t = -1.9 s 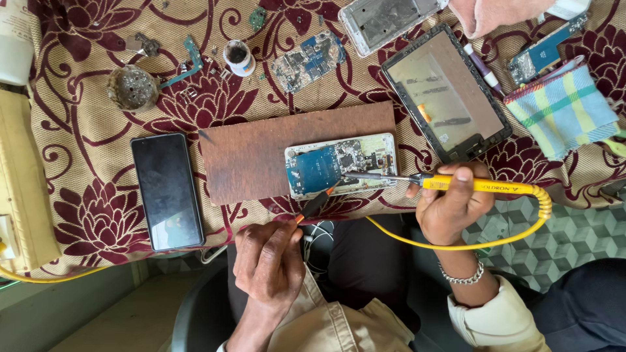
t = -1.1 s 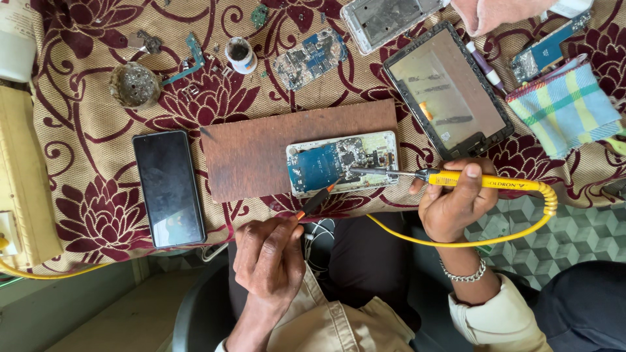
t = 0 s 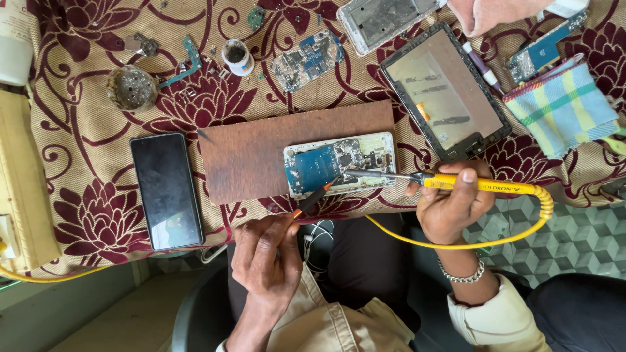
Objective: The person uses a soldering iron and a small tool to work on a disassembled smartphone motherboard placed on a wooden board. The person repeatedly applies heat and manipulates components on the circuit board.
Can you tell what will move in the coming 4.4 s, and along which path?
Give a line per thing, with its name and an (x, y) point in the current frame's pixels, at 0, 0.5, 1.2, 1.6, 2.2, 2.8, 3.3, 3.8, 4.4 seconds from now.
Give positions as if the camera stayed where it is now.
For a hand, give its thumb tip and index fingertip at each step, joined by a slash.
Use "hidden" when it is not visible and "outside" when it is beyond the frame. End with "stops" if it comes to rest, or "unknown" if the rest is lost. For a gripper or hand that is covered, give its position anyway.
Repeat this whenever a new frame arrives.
left hand: (293, 219)/(287, 212) (285, 221)/(279, 213) (293, 215)/(287, 207) (286, 230)/(279, 226) (294, 226)/(285, 223) (287, 223)/(282, 217) (286, 222)/(281, 216) (287, 222)/(282, 217) (281, 222)/(277, 215)
right hand: (444, 175)/(457, 161) (442, 174)/(441, 168) (448, 177)/(441, 172) (443, 172)/(470, 159) (441, 173)/(470, 161) (448, 175)/(463, 163) (462, 171)/(456, 171) (438, 174)/(468, 163) (444, 172)/(468, 156)

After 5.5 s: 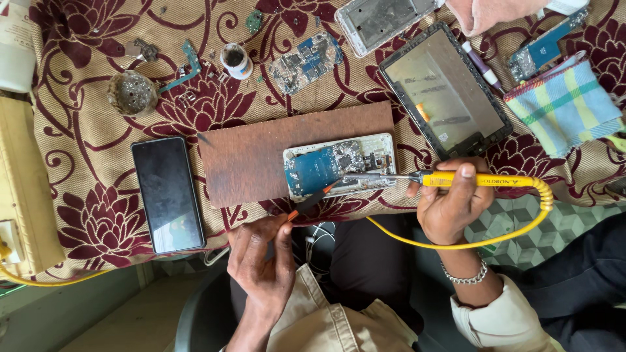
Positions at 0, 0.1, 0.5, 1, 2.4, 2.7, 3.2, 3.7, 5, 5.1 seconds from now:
yellow soldering iron: (449, 179) (452, 178) (449, 175) (452, 176) (458, 178) (458, 175) stops
orange and black tweezers: (307, 203) (309, 204) (297, 198) (304, 197) (301, 200) (303, 202) (302, 198) (296, 210) (304, 205) (304, 205)
left hand: (287, 222)/(283, 216) (289, 223)/(284, 217) (274, 219)/(270, 214) (281, 216)/(278, 209) (271, 214)/(268, 208) (275, 213)/(271, 209) (272, 211)/(268, 205) (262, 218)/(263, 214) (272, 213)/(269, 209) (272, 213)/(270, 209)
right hand: (438, 174)/(465, 162) (439, 173)/(468, 160) (435, 172)/(466, 162) (448, 171)/(460, 161) (483, 168)/(455, 165) (492, 158)/(454, 162) (468, 159)/(456, 156) (440, 172)/(484, 152) (478, 157)/(452, 166) (461, 161)/(459, 162)

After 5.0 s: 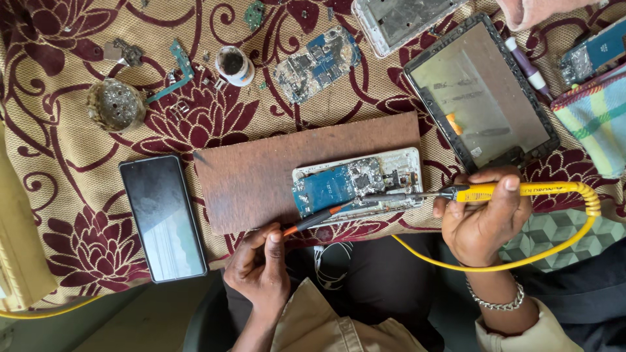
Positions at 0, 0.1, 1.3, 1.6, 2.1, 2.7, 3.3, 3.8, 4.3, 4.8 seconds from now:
white opened phone chassis: (369, 185) (369, 185) (369, 185) (370, 186) (367, 199) (366, 182) stops
right hand: (504, 178)/(473, 183) (485, 183)/(481, 181) (499, 186)/(482, 189) (484, 188)/(486, 175) (460, 188)/(506, 175) (457, 186)/(507, 184) (460, 185)/(516, 179) (462, 188)/(513, 178) (462, 187)/(518, 182) (495, 199)/(485, 185)

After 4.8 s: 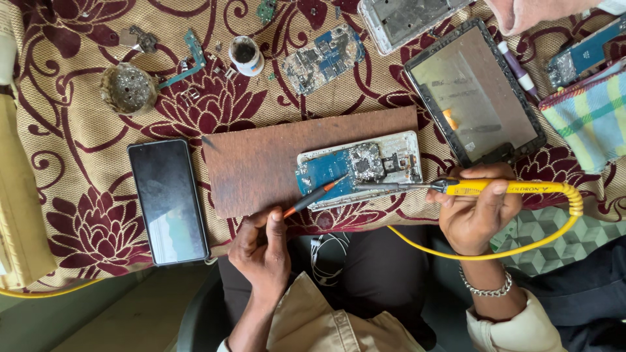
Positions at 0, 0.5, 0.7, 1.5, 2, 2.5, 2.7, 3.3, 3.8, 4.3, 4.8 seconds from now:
yellow soldering iron: (472, 188) (481, 188) (479, 186) (483, 182) (479, 183) (478, 178) (478, 175) (486, 174) (483, 177) stops
left hand: (276, 213)/(277, 214) (281, 211)/(279, 212) (284, 213)/(281, 210) (285, 212)/(282, 209) (286, 212)/(283, 208) stops
right hand: (490, 186)/(480, 175) (466, 182)/(507, 186) (464, 180)/(511, 179) (460, 179)/(514, 177) (471, 177)/(497, 168) (506, 166)/(470, 175) (506, 163)/(470, 172) (513, 160)/(481, 170) (509, 159)/(476, 173) (502, 157)/(471, 176) (504, 155)/(471, 175)

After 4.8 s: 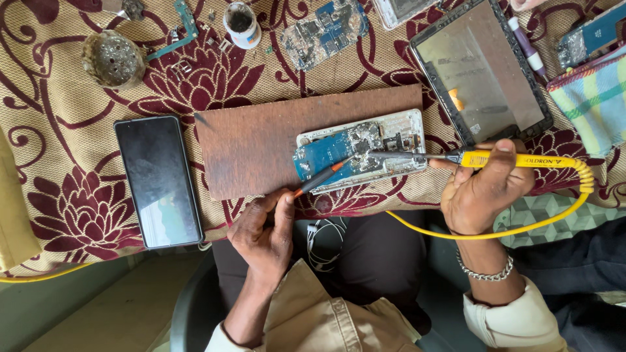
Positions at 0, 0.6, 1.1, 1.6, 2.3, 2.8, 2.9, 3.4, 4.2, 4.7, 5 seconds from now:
yellow soldering iron: (486, 159) (483, 156) (482, 156) (481, 155) (484, 157) (491, 155) (495, 155) (488, 156) (482, 162) (480, 154) (475, 137)
right hand: (512, 139)/(477, 160) (505, 136)/(475, 160) (502, 136)/(473, 160) (504, 138)/(474, 151) (511, 140)/(478, 152) (520, 139)/(485, 148) (524, 137)/(488, 150) (517, 138)/(480, 152) (510, 146)/(477, 161) (506, 134)/(472, 154) (496, 112)/(469, 139)

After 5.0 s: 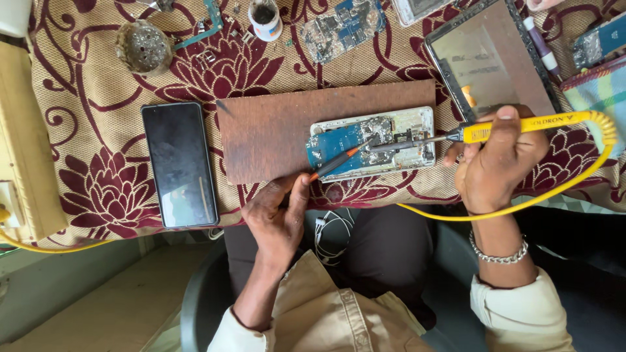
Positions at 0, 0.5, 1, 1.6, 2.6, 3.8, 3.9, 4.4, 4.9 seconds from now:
orange and black tweezers: (331, 165) (330, 164) (329, 163) (320, 176) (321, 181) (327, 185) (328, 187) (325, 198) (328, 194)
left hand: (305, 178)/(301, 173) (302, 178)/(298, 173) (302, 178)/(297, 172) (288, 184)/(287, 187) (287, 185)/(287, 185) (315, 202)/(303, 192) (311, 203)/(302, 193) (310, 212)/(300, 201) (310, 205)/(302, 197)
right hand: (510, 107)/(482, 134) (513, 110)/(483, 132) (519, 117)/(485, 136) stops

